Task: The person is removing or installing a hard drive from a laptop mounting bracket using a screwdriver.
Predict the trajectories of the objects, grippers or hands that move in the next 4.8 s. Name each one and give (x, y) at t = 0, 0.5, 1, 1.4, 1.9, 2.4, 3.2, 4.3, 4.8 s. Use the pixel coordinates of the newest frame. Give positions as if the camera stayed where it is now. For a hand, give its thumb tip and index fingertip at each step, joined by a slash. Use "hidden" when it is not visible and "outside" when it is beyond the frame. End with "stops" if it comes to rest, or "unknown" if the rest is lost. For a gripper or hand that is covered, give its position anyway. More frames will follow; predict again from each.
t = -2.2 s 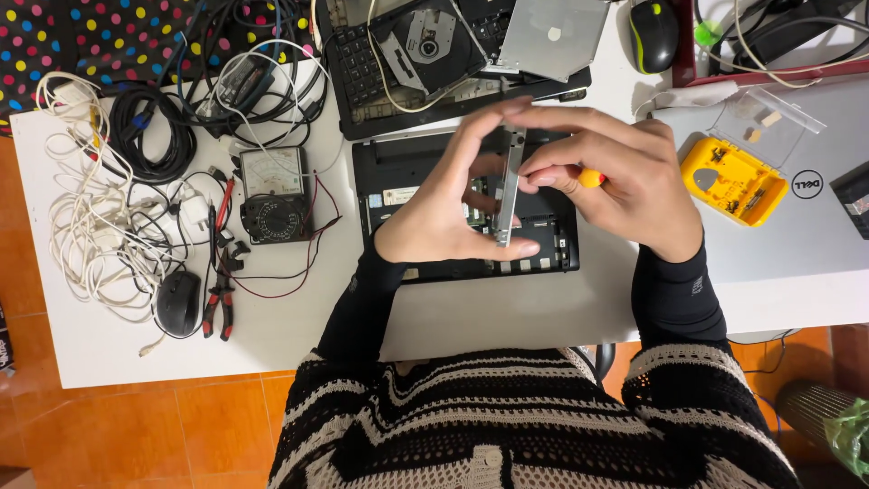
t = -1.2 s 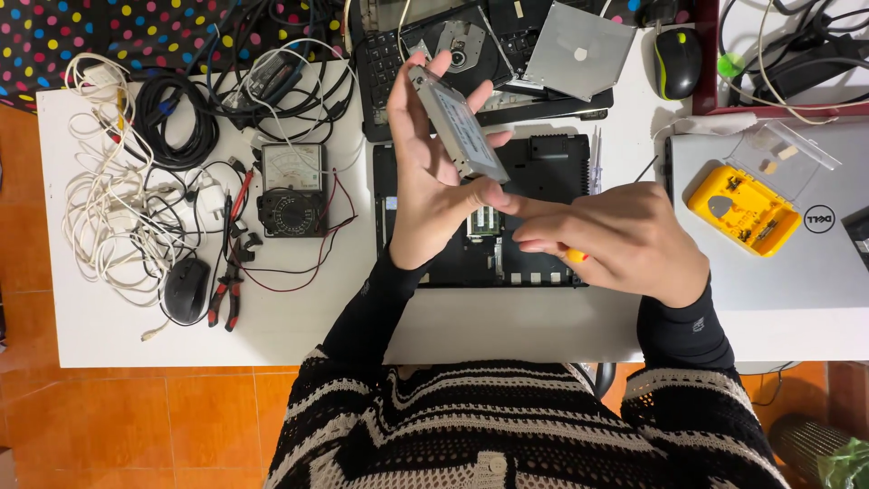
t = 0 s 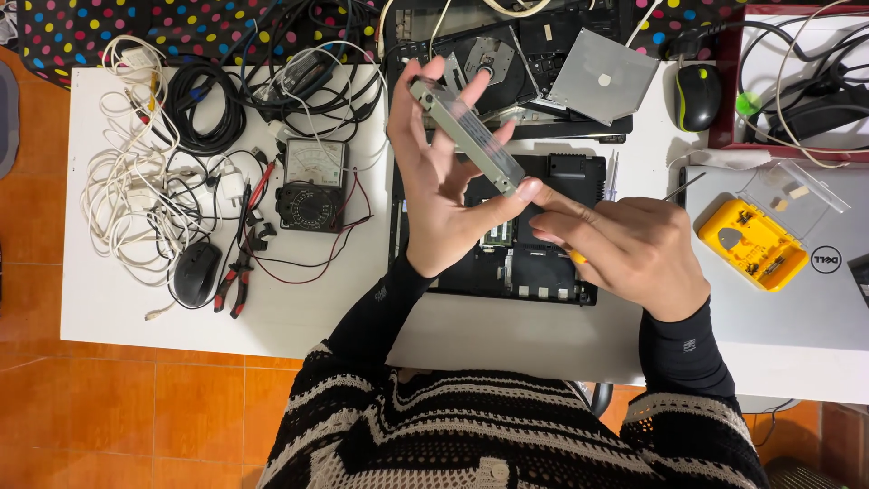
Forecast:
hard drive in metal bracket: (468, 134) (485, 169) (486, 125) (484, 124) (493, 131) (494, 133) (493, 165) (508, 158) (523, 163)
yellow and red screwdriver: (580, 255) (633, 245) (610, 265) (577, 250) (600, 266) (580, 256) (649, 249) (633, 208) (635, 190)
left hand: (532, 189)/(420, 79) (547, 214)/(434, 117) (524, 188)/(435, 77) (512, 172)/(445, 75) (516, 180)/(458, 81) (513, 174)/(457, 81) (546, 223)/(437, 95) (547, 185)/(455, 122) (550, 190)/(480, 124)
right hand: (561, 229)/(551, 219) (567, 210)/(581, 202) (563, 232)/(569, 227) (536, 216)/(550, 208) (554, 231)/(572, 223) (538, 216)/(555, 212) (582, 218)/(591, 205) (567, 196)/(579, 179) (571, 198)/(580, 178)

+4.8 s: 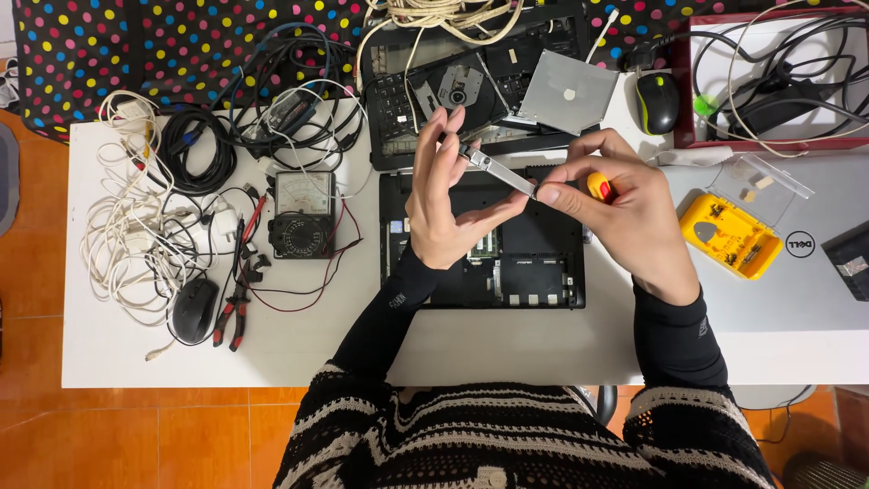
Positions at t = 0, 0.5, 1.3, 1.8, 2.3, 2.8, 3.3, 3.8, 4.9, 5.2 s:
hard drive in metal bracket: (494, 168) (492, 148) (490, 137) (488, 138) (489, 139) (490, 138) (489, 139) (489, 137) (494, 141) (495, 144)
yellow and red screwdriver: (599, 186) (592, 172) (573, 174) (574, 179) (573, 180) (575, 183) (575, 185) (582, 186) (589, 191) (596, 188)
left hand: (524, 194)/(450, 134) (523, 177)/(445, 107) (518, 164)/(446, 94) (518, 167)/(443, 95) (520, 167)/(444, 95) (521, 172)/(446, 94) (523, 174)/(441, 90) (525, 174)/(445, 90) (527, 180)/(448, 93) (529, 184)/(454, 97)
right hand: (542, 198)/(549, 180) (537, 179)/(544, 164) (530, 163)/(548, 155) (529, 165)/(545, 155) (530, 163)/(548, 155) (528, 167)/(546, 155) (530, 166)/(543, 153) (535, 169)/(547, 154) (542, 175)/(548, 161) (546, 178)/(555, 160)

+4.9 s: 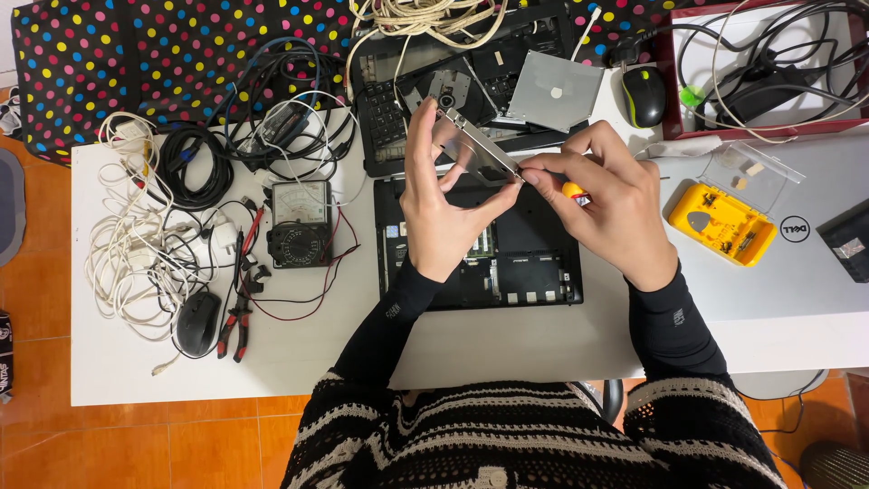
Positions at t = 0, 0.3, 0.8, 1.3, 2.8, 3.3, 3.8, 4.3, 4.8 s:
hard drive in metal bracket: (479, 148) (481, 150) (486, 154) (489, 157) (498, 161) (501, 161) (499, 161) (503, 170) (485, 175)
yellow and red screwdriver: (574, 192) (581, 188) (580, 188) (579, 192) (593, 193) (598, 191) (606, 196) (613, 200) (614, 214)
left hand: (515, 184)/(432, 104) (517, 188)/(437, 107) (513, 181)/(436, 113) (516, 183)/(441, 114) (523, 186)/(456, 120) (526, 188)/(459, 118) (529, 201)/(461, 110) (530, 206)/(459, 117) (522, 212)/(437, 133)
right hand: (528, 178)/(533, 164) (532, 181)/(539, 163) (530, 184)/(541, 167) (530, 185)/(544, 169) (543, 189)/(551, 172) (546, 194)/(550, 173) (550, 197)/(551, 176) (552, 205)/(554, 183) (549, 212)/(554, 192)

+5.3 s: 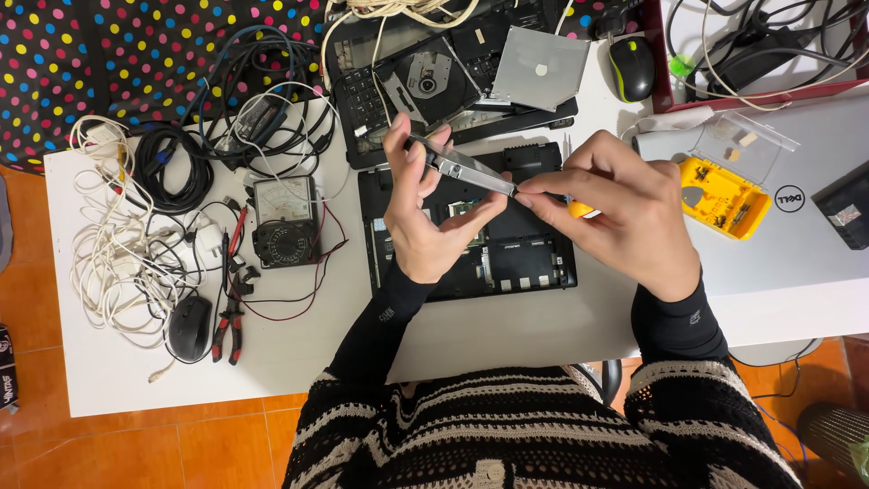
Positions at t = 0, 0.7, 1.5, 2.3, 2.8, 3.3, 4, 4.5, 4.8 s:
yellow and red screwdriver: (581, 208) (567, 202) (560, 197) (556, 194) (552, 196) (572, 193) (566, 202) stops
left hand: (501, 195)/(416, 139) (497, 179)/(422, 150) (496, 183)/(416, 135) (498, 178)/(413, 126) (495, 180)/(409, 124) (497, 184)/(400, 124) (503, 188)/(412, 123) (509, 201)/(414, 119) (511, 198)/(419, 124)
right hand: (529, 201)/(533, 181) (520, 190)/(526, 175) (511, 184)/(524, 170) (514, 176)/(522, 165) (511, 178)/(521, 170) (520, 191)/(528, 165) (518, 187)/(521, 172) (516, 202)/(532, 169) (526, 193)/(526, 177)

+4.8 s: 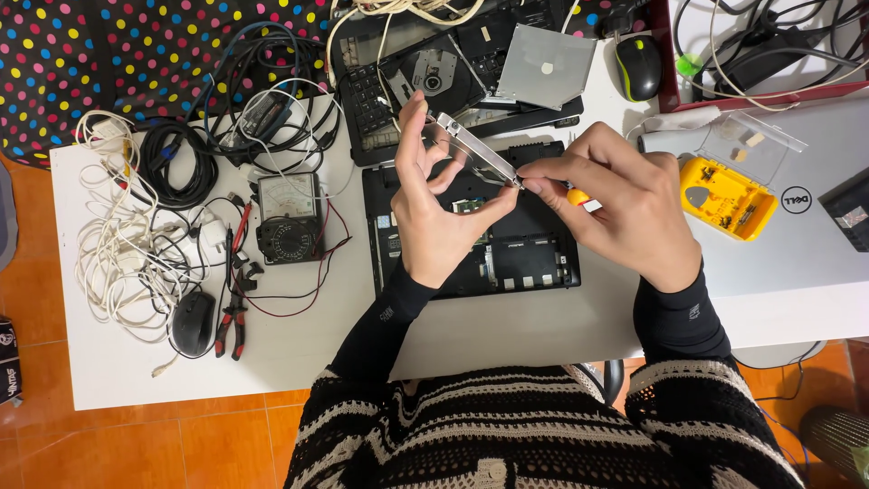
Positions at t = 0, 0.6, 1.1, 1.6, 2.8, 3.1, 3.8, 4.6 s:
hard drive in metal bracket: (475, 151) (476, 152) (476, 153) (476, 152) (493, 155) (497, 157) (500, 162) (494, 165)
yellow and red screwdriver: (578, 196) (580, 193) (577, 192) (582, 184) (676, 161) (781, 182) (743, 171) (704, 175)
left hand: (516, 192)/(424, 117) (516, 192)/(426, 119) (516, 186)/(427, 115) (511, 185)/(422, 118) (525, 205)/(450, 102) (521, 206)/(464, 104) (528, 215)/(473, 115) (526, 211)/(472, 115)
right hand: (531, 188)/(531, 172) (526, 189)/(538, 172) (527, 186)/(539, 172) (534, 181)/(541, 162) (644, 172)/(651, 130) (767, 191)/(771, 160) (811, 176)/(794, 148) (773, 189)/(788, 153)

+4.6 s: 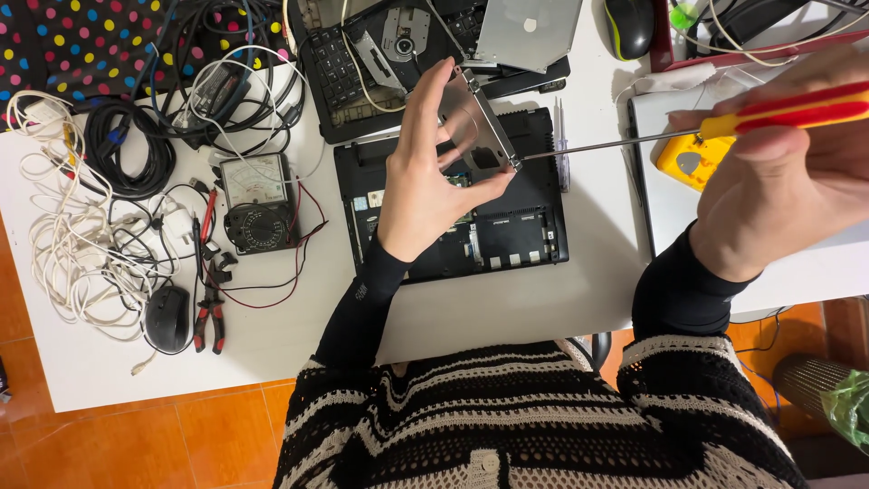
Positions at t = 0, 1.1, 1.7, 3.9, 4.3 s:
hard drive in metal bracket: (477, 124) (487, 136) (489, 127) (496, 133) (494, 142)
yellow and red screwdriver: (713, 128) (726, 138) (740, 121) (751, 82) (743, 70)
left hand: (513, 174)/(449, 64) (523, 190)/(469, 65) (526, 181)/(470, 54) (524, 199)/(493, 64) (523, 207)/(488, 72)
right hand: (793, 142)/(810, 98) (800, 141)/(850, 86) (809, 125)/outside outside (796, 69)/outside

